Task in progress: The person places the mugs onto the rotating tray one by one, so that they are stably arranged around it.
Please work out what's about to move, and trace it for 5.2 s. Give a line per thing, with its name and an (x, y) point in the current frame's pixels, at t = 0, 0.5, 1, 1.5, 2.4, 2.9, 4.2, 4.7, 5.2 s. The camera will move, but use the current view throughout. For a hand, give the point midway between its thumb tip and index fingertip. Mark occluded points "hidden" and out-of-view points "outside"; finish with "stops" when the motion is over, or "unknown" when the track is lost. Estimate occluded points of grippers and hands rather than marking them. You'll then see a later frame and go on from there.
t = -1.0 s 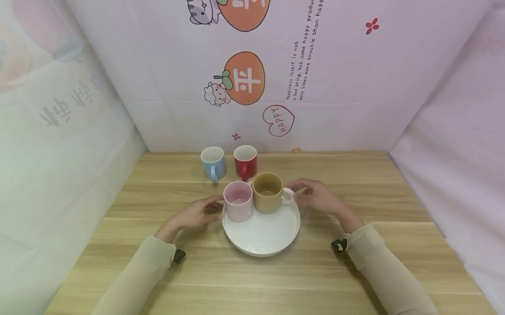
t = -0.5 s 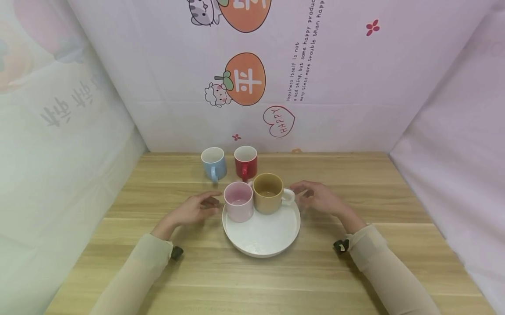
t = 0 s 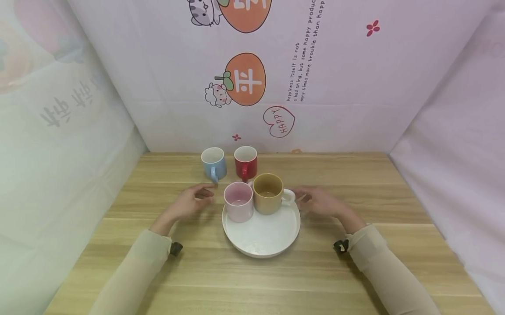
left hand: (218, 193) (214, 188) (212, 183) (211, 181) (213, 176) (216, 174) stops
right hand: (298, 200) (297, 202) (299, 206) (299, 205) (298, 207) stops

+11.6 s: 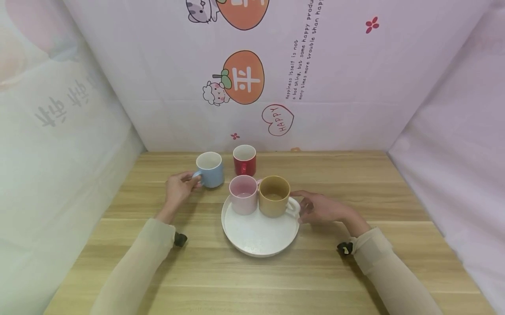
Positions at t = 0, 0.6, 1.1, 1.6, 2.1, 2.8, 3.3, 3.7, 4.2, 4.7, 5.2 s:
light blue mug: (210, 170) (209, 172) (209, 175) (210, 179) (212, 187) (218, 198) (227, 208) (234, 212) (249, 217) (262, 220) (270, 222)
left hand: (204, 176) (202, 179) (201, 183) (201, 187) (202, 196) (206, 207) (214, 214) (221, 218) (236, 222) (248, 226) (258, 226)

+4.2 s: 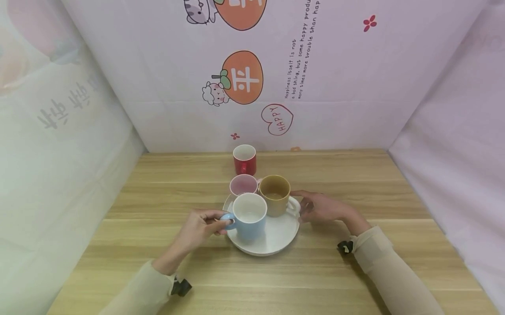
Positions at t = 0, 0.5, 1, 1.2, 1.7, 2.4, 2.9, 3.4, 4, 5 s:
light blue mug: (249, 216) (262, 219) (270, 220) (275, 221) (277, 223) stops
left hand: (236, 222) (248, 225) (258, 225) (261, 226) (265, 227) (263, 229) (259, 227) (261, 230) (269, 236) (255, 219)

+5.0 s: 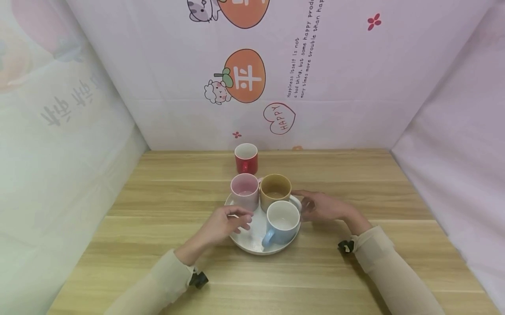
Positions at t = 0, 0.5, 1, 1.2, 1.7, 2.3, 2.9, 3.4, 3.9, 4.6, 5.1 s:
left hand: (256, 218) (247, 207) (236, 199) (231, 193) (228, 185) (231, 176) (240, 169) (245, 168) (250, 168) (246, 168) (243, 167)

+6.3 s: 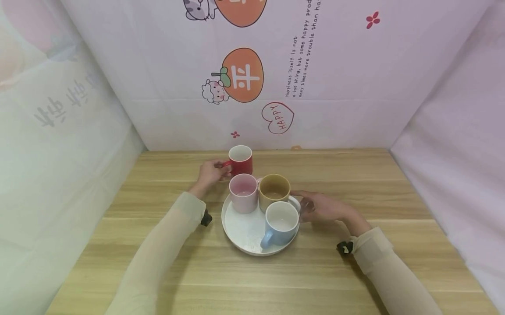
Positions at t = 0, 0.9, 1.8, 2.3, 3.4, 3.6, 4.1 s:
red mug: (241, 160) (240, 161) (232, 162) (228, 163) (219, 167) (217, 168) (214, 172)
left hand: (235, 166) (235, 165) (226, 166) (222, 167) (211, 172) (210, 173) (205, 178)

